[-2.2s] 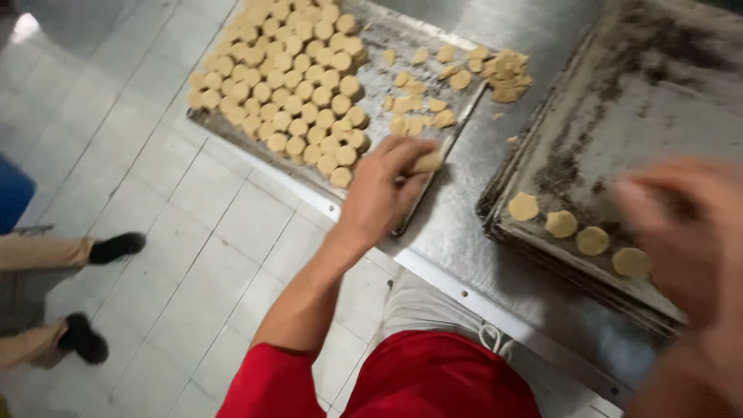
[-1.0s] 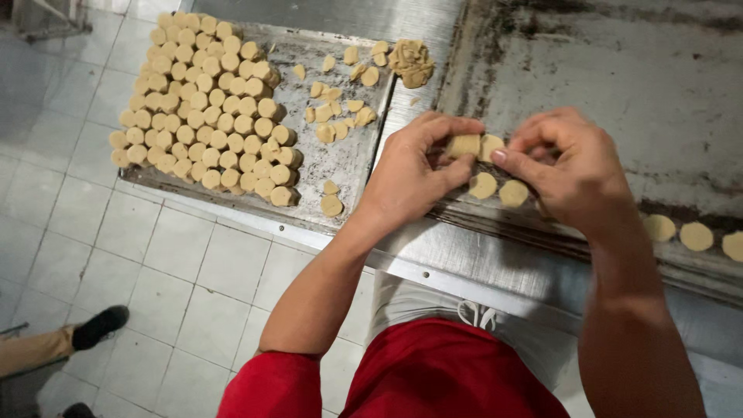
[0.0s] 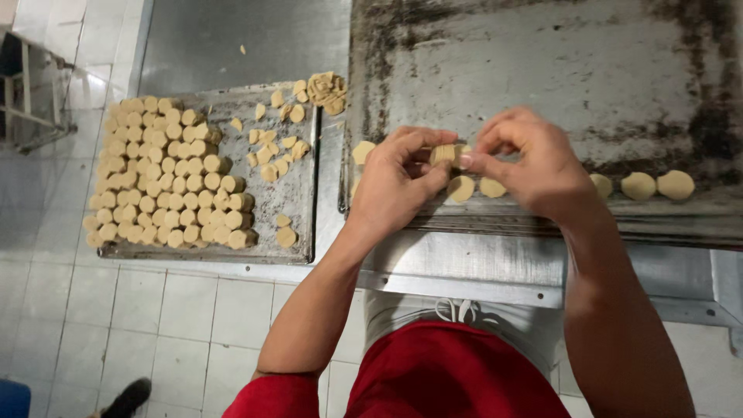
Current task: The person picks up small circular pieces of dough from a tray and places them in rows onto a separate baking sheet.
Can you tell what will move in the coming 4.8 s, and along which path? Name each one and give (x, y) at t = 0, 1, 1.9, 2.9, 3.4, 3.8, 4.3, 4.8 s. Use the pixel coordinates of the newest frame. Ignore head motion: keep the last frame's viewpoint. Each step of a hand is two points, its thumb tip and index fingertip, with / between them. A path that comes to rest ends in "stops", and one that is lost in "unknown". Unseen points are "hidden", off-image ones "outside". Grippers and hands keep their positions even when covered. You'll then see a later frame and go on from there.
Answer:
stack of dough rounds: (445, 156) (508, 156) (592, 148) hidden hidden hidden hidden hidden
stack of dough rounds: hidden hidden hidden hidden hidden (313, 118) (336, 127) (364, 118)
left hand: (450, 167)/(454, 143) (511, 167)/(521, 144) (584, 165)/(580, 163) (394, 112)/(385, 94) (244, 174)/(246, 173) (320, 129)/(311, 104) (350, 130)/(340, 120) (363, 123)/(359, 128)
right hand: (468, 161)/(473, 159) (523, 161)/(530, 165) (614, 163)/(622, 162) (552, 120)/(566, 118) (468, 106)/(484, 87) (351, 115)/(357, 111) (381, 121)/(392, 120) (377, 119)/(393, 121)

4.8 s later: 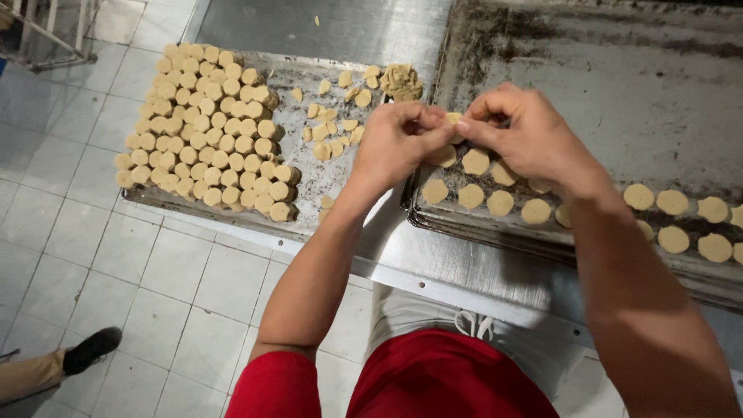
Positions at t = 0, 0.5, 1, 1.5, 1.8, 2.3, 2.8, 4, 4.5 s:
stack of dough rounds: (450, 123) (491, 138) (529, 139) (575, 145) (605, 154) (683, 159) (701, 163) hidden hidden
left hand: (449, 128)/(441, 132) (503, 149)/(504, 129) (531, 156)/(542, 127) (567, 156)/(562, 135) (597, 162)/(584, 158) (675, 166)/(658, 169) (705, 158)/(691, 162) outside/(736, 133) (330, 82)/(329, 70)
right hand: (463, 127)/(475, 132) (519, 137)/(530, 141) (551, 149)/(558, 151) (585, 155)/(590, 157) (621, 162)/(624, 165) (686, 176)/(691, 177) (718, 167)/(703, 180) outside (559, 106)/(578, 76)

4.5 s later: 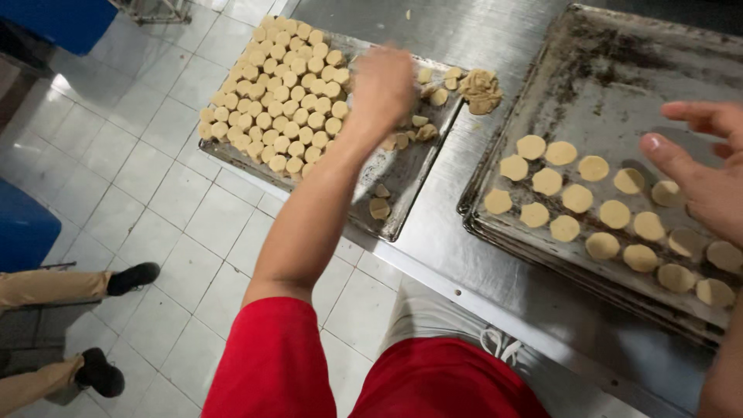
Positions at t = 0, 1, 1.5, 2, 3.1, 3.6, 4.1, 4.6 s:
stack of dough rounds: hidden (520, 89) (538, 95) (565, 112) (588, 127) (603, 122) (673, 145) (726, 159)
left hand: (410, 78)/(412, 66) (528, 103)/(539, 63) (545, 112)/(551, 83) (572, 128)/(581, 100) (591, 137)/(597, 116) (614, 134)/(619, 114) (682, 156)/(684, 136) (733, 175)/(739, 151)
right hand: (650, 144)/(679, 117) (542, 92)/(544, 91) (562, 109)/(573, 110) (587, 128)/(597, 129) (632, 112)/(645, 90) (629, 139)/(638, 145) (684, 156)/(685, 155) (734, 177)/(742, 180)

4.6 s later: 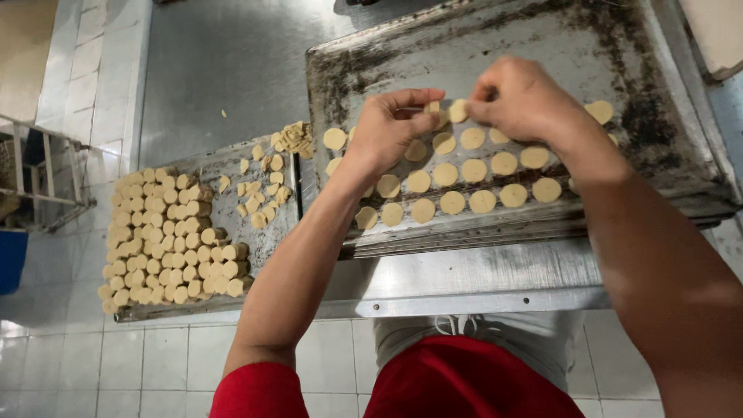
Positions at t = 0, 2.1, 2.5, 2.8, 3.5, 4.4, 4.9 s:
stack of dough rounds: hidden hidden (284, 117) (286, 115) (312, 113) (379, 91) (425, 76)
left hand: (440, 118)/(441, 98) (203, 181)/(206, 178) (293, 125)/(287, 100) (295, 122)/(288, 102) (322, 119)/(320, 100) (387, 99)/(386, 78) (432, 85)/(432, 67)

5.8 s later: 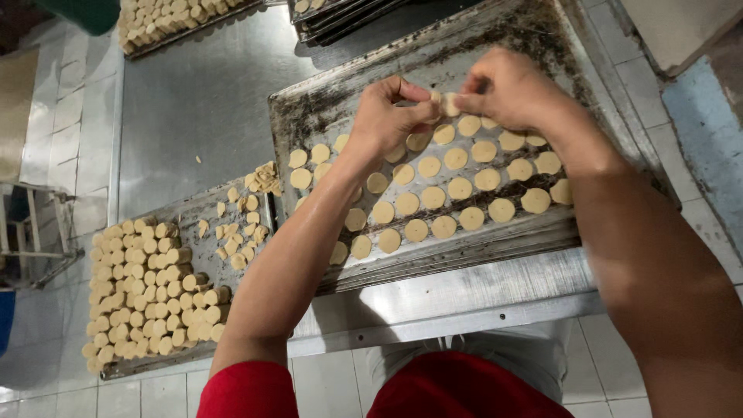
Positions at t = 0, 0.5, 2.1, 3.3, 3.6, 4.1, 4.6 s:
stack of dough rounds: (435, 99) (477, 79) hidden hidden hidden hidden hidden
stack of dough rounds: hidden hidden hidden hidden (282, 125) (294, 116) (326, 107)
left hand: (435, 107)/(423, 102) (477, 86)/(461, 95) (173, 203)/(169, 207) (272, 130)/(274, 125) (290, 136)/(285, 112) (304, 122)/(299, 98) (330, 116)/(328, 95)
right hand: (447, 105)/(465, 97) (487, 89)/(499, 82) (424, 87)/(443, 83) (283, 123)/(297, 124) (299, 125)/(308, 122) (329, 113)/(343, 108) (354, 111)/(367, 102)

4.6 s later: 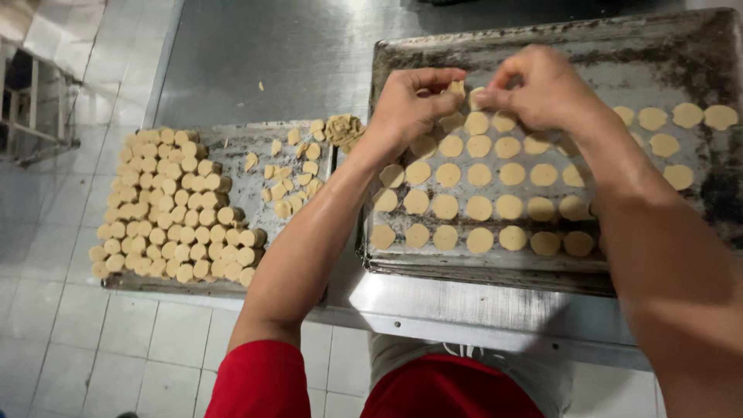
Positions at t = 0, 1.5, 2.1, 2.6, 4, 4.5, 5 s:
stack of dough rounds: (456, 88) (578, 87) hidden hidden hidden hidden hidden
left hand: (460, 101)/(461, 75) (577, 80)/(570, 84) (534, 82)/(534, 83) (291, 83)/(286, 89) (637, 69)/(632, 72) (503, 80)/(504, 57) unknown
right hand: (476, 101)/(489, 94) (592, 91)/(599, 87) (639, 91)/(652, 88) unknown

